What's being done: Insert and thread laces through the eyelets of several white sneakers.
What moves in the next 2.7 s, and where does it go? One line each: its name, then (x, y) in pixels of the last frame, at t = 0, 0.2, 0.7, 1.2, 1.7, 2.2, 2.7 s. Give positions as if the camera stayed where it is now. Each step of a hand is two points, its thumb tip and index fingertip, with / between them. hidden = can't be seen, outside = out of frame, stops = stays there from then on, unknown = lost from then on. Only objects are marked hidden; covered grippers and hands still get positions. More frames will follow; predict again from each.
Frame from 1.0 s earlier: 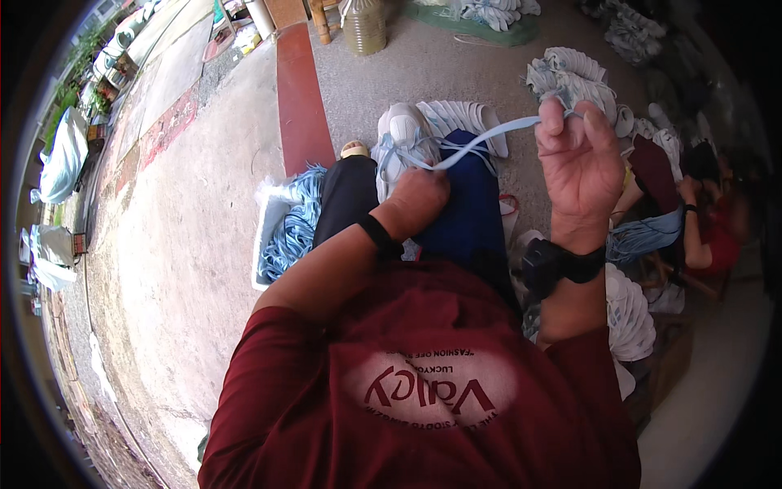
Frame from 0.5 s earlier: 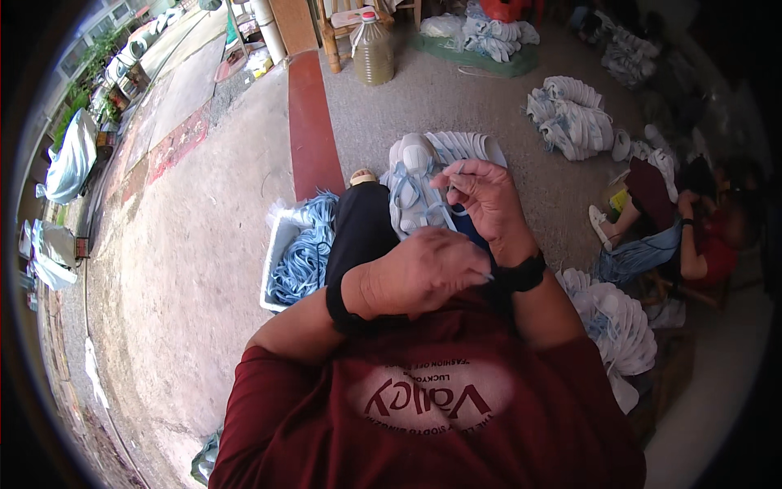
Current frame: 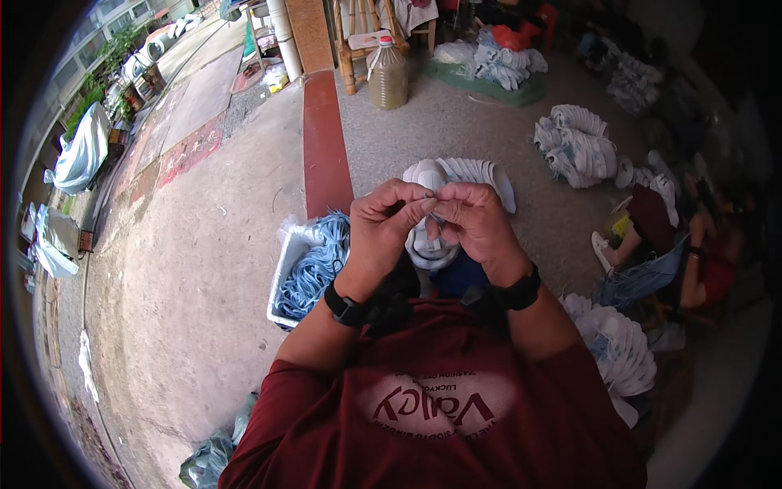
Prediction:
white sneaker: (429, 230) (429, 230) (429, 230) (432, 217) (429, 212) (424, 198) (424, 211)
light blue shoelace: (431, 220) (433, 225) (437, 214) (511, 150) (417, 223) (437, 263) (447, 261)
left hand: (431, 205)/(433, 202) (432, 208)/(435, 201) (432, 226)/(434, 211) (440, 235)/(442, 233) (459, 256)/(452, 251) (460, 250)/(450, 260) (483, 330)/(467, 347)
right hand: (436, 201)/(425, 205) (438, 208)/(430, 214) (450, 177)/(453, 183) (700, 169)/(690, 169) (417, 169)/(407, 151) (413, 196)/(414, 196) (416, 187)/(418, 196)

